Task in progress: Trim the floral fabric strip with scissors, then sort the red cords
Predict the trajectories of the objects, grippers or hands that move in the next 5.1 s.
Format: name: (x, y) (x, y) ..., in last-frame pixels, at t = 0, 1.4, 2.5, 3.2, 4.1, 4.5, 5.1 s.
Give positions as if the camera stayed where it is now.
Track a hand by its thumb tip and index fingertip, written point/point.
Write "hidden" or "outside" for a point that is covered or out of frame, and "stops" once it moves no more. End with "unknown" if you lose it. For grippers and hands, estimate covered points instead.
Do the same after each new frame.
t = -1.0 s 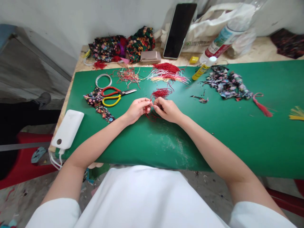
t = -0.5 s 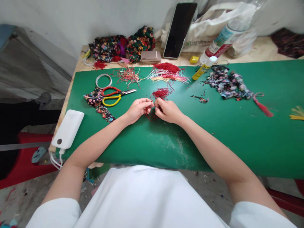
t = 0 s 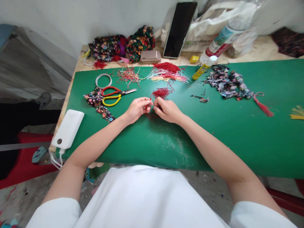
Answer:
left hand: (151, 101)/(150, 102) (151, 100)/(150, 101) (154, 102)/(152, 104) (157, 103)/(153, 105) (156, 104)/(153, 106) stops
right hand: (154, 107)/(157, 107) (157, 98)/(157, 102) (154, 102)/(155, 105) (155, 102)/(156, 105) (154, 102)/(156, 105) (154, 102)/(156, 105) (155, 109)/(155, 104)

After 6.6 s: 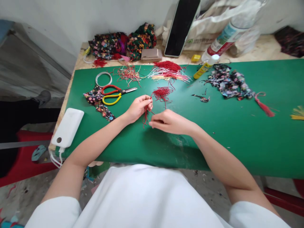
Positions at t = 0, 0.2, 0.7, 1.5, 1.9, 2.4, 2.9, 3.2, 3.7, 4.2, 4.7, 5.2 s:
left hand: (153, 100)/(150, 101) (156, 102)/(152, 104) (161, 108)/(154, 111) (162, 105)/(156, 110) (156, 101)/(152, 103) (149, 95)/(147, 97) (149, 96)/(147, 96) (152, 99)/(150, 99) (155, 99)/(154, 100) (155, 99)/(154, 100) (157, 100)/(153, 103) (157, 102)/(153, 105)
right hand: (150, 122)/(156, 128) (153, 106)/(155, 104) (154, 108)/(155, 107) (153, 107)/(158, 108) (154, 105)/(156, 102) (153, 112)/(152, 114) (156, 104)/(157, 107) (155, 98)/(158, 103) (155, 98)/(158, 104) (152, 100)/(156, 105) (154, 100)/(157, 101) (155, 101)/(157, 104)

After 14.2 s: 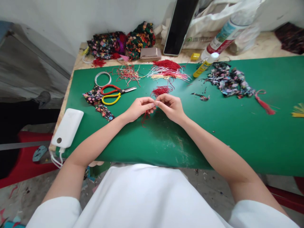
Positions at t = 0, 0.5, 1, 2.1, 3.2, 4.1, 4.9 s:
small bunch of red cords: (146, 113) (147, 113) (151, 112) (150, 107) stops
left hand: (159, 103)/(156, 105) (159, 103)/(155, 103) (158, 101)/(153, 102) (149, 94)/(146, 96) (149, 97)/(149, 98) stops
right hand: (153, 102)/(155, 104) (153, 103)/(153, 103) (152, 104)/(154, 111) (148, 111)/(155, 116) (156, 103)/(155, 95) (157, 101)/(156, 102) (158, 100)/(156, 102)

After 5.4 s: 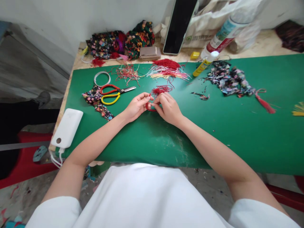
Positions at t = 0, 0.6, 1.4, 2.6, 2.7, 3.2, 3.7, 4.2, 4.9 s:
left hand: (152, 96)/(149, 98) (157, 100)/(152, 101) (158, 102)/(152, 103) stops

